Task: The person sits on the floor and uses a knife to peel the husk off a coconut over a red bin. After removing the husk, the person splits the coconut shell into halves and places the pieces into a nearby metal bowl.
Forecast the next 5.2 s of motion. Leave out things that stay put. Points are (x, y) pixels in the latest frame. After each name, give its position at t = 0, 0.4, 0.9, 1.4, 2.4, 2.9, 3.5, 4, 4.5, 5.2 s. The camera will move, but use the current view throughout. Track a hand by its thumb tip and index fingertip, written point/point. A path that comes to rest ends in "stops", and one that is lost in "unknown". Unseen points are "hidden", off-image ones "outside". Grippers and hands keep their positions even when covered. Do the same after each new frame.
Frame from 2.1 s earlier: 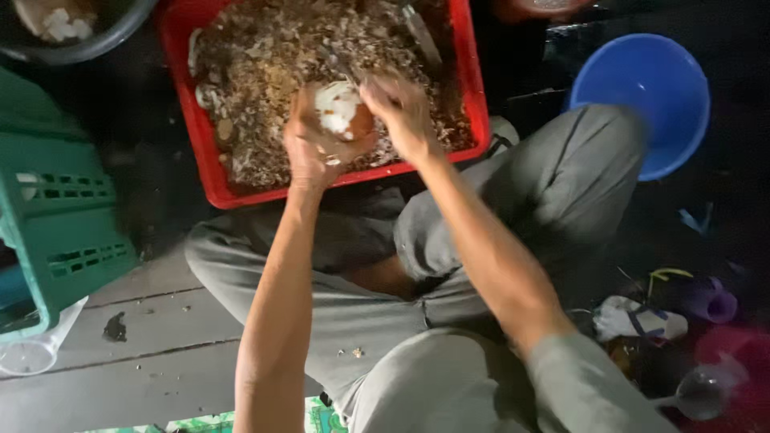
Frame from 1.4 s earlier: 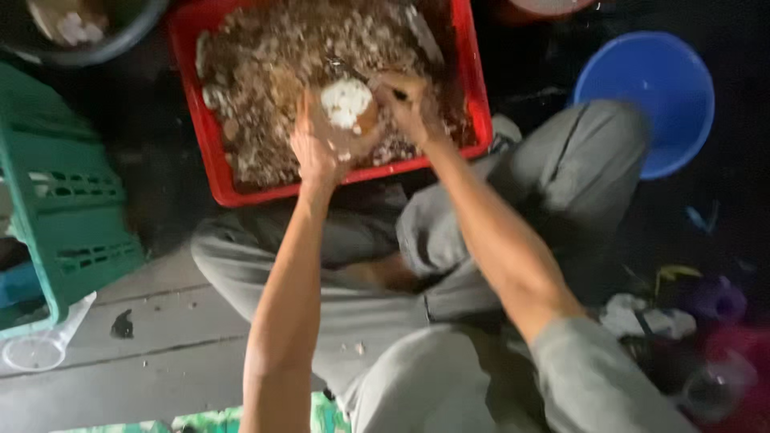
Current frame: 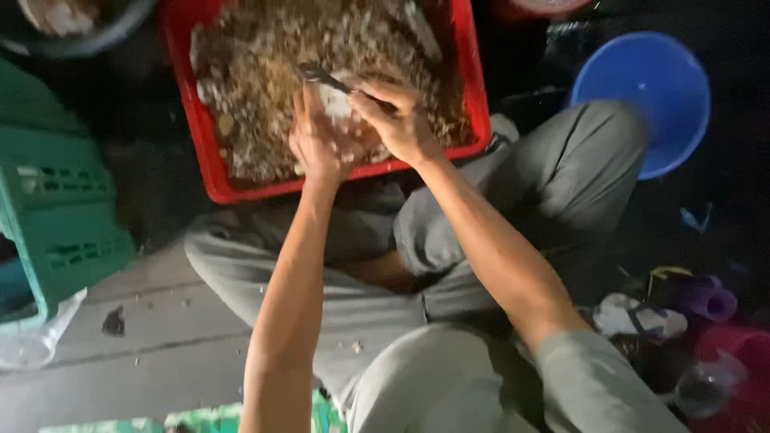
brown and white coconut: (339, 108) (342, 112) (338, 111) (325, 100) (340, 114) (341, 115) (341, 109) (344, 113) stops
dark peeling knife: (333, 82) (360, 80) (320, 84) (300, 121) (345, 74) (325, 85) (353, 91) (332, 74) (342, 83) (363, 86)
left hand: (371, 125)/(314, 87) (375, 135)/(298, 75) (376, 131)/(311, 81) (367, 128)/(326, 101) (365, 129)/(318, 93) (361, 137)/(319, 106) (365, 130)/(311, 74) (337, 118)/(304, 89) (361, 135)/(311, 99) (372, 150)/(322, 74)
right hand: (360, 91)/(356, 84) (375, 89)/(369, 85) (347, 88)/(343, 76) (340, 112)/(337, 100) (334, 95)/(329, 87) (333, 106)/(336, 105) (356, 98)/(355, 100) (332, 94)/(333, 91) (346, 109)/(345, 101) (371, 98)/(365, 90)

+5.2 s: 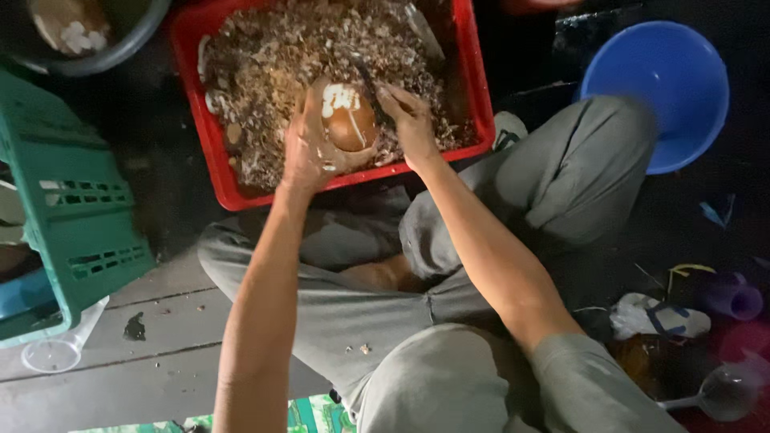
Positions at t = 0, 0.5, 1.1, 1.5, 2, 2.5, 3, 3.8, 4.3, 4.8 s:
brown and white coconut: (348, 117) (333, 99) (344, 110) (344, 123) (347, 128) (350, 116) (349, 111) stops
dark peeling knife: (368, 84) (309, 117) (337, 81) (341, 102) (342, 100) (378, 81) (319, 95) (349, 75) (356, 72) (362, 73)
left hand: (378, 148)/(326, 73) (361, 136)/(328, 103) (358, 124)/(309, 92) (366, 140)/(304, 91) (365, 134)/(304, 90) (384, 143)/(314, 82) (361, 121)/(316, 82) (354, 123)/(309, 73) (358, 125)/(319, 79) (363, 131)/(325, 82)
right hand: (376, 96)/(370, 88) (342, 113)/(343, 113) (352, 112)/(351, 102) (362, 110)/(359, 99) (364, 109)/(365, 103) (392, 95)/(386, 89) (352, 101)/(350, 93) (363, 103)/(360, 88) (368, 103)/(369, 95) (374, 103)/(376, 92)

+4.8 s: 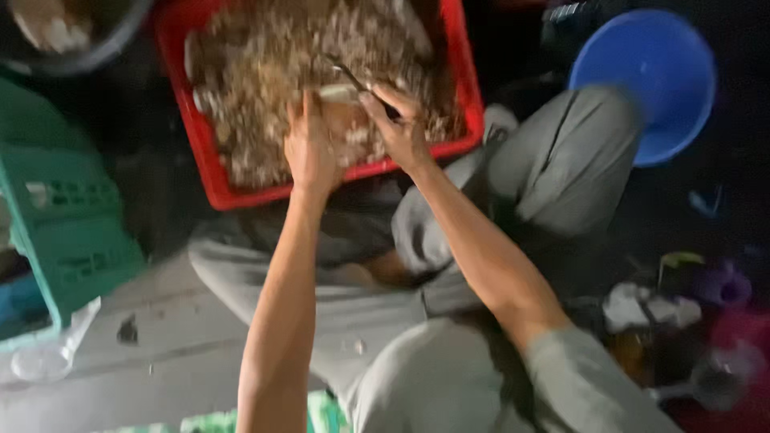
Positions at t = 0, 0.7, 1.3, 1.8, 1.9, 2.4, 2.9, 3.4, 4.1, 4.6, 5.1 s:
brown and white coconut: (344, 117) (324, 124) (318, 121) (318, 121) (318, 121) (321, 115) (336, 109) (334, 134) (332, 127) (340, 132) (333, 130)
dark peeling knife: (355, 82) (384, 77) (391, 73) (399, 82) (391, 81) (304, 127) (325, 109) (367, 91) (356, 95) (344, 89) (365, 97)
left hand: (358, 139)/(318, 91) (370, 193)/(360, 130) (470, 194)/(493, 146) (385, 169)/(385, 117) (372, 175)/(345, 83) (365, 143)/(336, 107) (348, 126)/(337, 111) (361, 156)/(320, 103) (368, 133)/(314, 100) (371, 146)/(315, 93) (354, 140)/(315, 103)
right hand: (367, 111)/(369, 100) (394, 99)/(397, 117) (398, 100)/(393, 93) (406, 100)/(397, 101) (401, 98)/(393, 101) (344, 128)/(345, 121) (356, 115)/(353, 109) (378, 100)/(376, 91) (347, 108)/(342, 98) (355, 111)/(350, 105) (362, 111)/(362, 105)

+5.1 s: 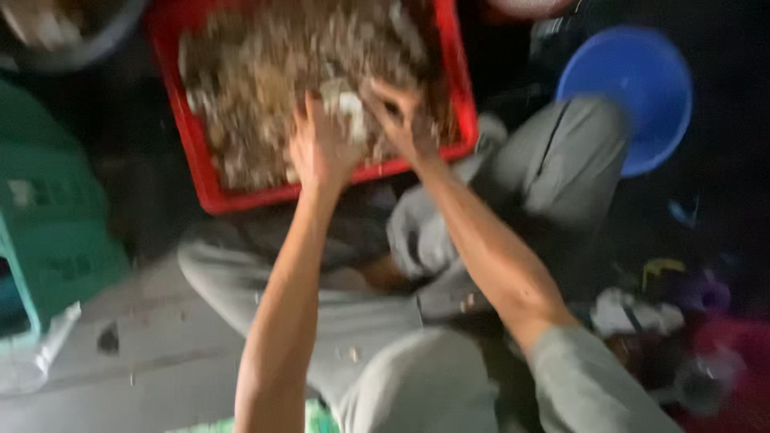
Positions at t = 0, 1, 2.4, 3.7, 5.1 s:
dark peeling knife: (367, 87) (344, 67) (305, 105) (320, 79) (302, 93)
left hand: (353, 130)/(315, 91) (350, 126)/(306, 79) (362, 128)/(322, 91) (367, 137)/(325, 77) (365, 126)/(332, 88)
right hand: (364, 100)/(364, 94) (347, 93)/(344, 86) (344, 104)/(344, 102) (343, 107)/(344, 100) (338, 109)/(338, 100)

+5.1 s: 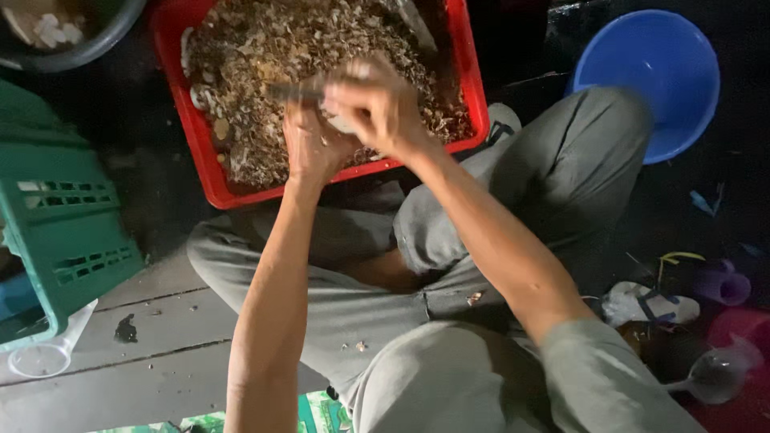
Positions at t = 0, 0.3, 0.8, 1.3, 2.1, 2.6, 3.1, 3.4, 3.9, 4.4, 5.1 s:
brown and white coconut: (339, 114) (345, 111) (342, 104) (339, 95) (346, 104) (352, 110) (345, 112) (345, 114) (351, 110) (342, 114) (342, 102)
dark peeling knife: (302, 93) (312, 80) (322, 72) (343, 61) (340, 61) (352, 67) (356, 72) (364, 83) (372, 83) (382, 67) (313, 72)
left hand: (368, 123)/(334, 85) (361, 119)/(325, 82) (351, 112)/(327, 87) (364, 119)/(315, 78) (362, 134)/(327, 90) (373, 134)/(329, 83) (349, 128)/(326, 95) (370, 134)/(313, 79) (366, 128)/(321, 79) (366, 138)/(315, 63) (365, 129)/(326, 85)
right hand: (339, 107)/(339, 98) (342, 94)/(342, 91) (350, 92)/(347, 89) (351, 86)/(351, 70) (347, 85)/(343, 74) (347, 74)/(344, 61) (347, 85)/(347, 78) (358, 86)/(353, 76) (376, 90)/(372, 82) (391, 82)/(387, 69) (336, 96)/(332, 89)

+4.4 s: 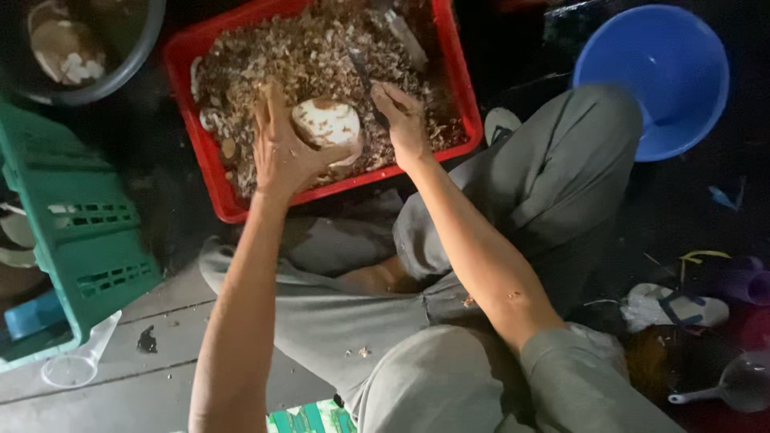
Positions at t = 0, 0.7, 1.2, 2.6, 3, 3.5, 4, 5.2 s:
brown and white coconut: (326, 130) (327, 118) (322, 108) (325, 118) (313, 130) (315, 123) (312, 135) (320, 119)
dark peeling knife: (366, 82) (296, 92) (304, 82) (304, 83) (297, 112) (333, 106) (281, 115) (298, 120)
left hand: (352, 151)/(297, 84) (351, 142)/(311, 103) (347, 141)/(311, 111) (347, 137)/(294, 93) (348, 143)/(301, 96) (341, 135)/(294, 90) (337, 145)/(311, 109) (338, 134)/(309, 109)
right hand: (375, 95)/(371, 83) (319, 113)/(316, 106) (332, 116)/(328, 106) (319, 109)/(314, 105) (326, 117)/(322, 115) (341, 113)/(336, 100) (308, 123)/(309, 122) (333, 121)/(328, 111)

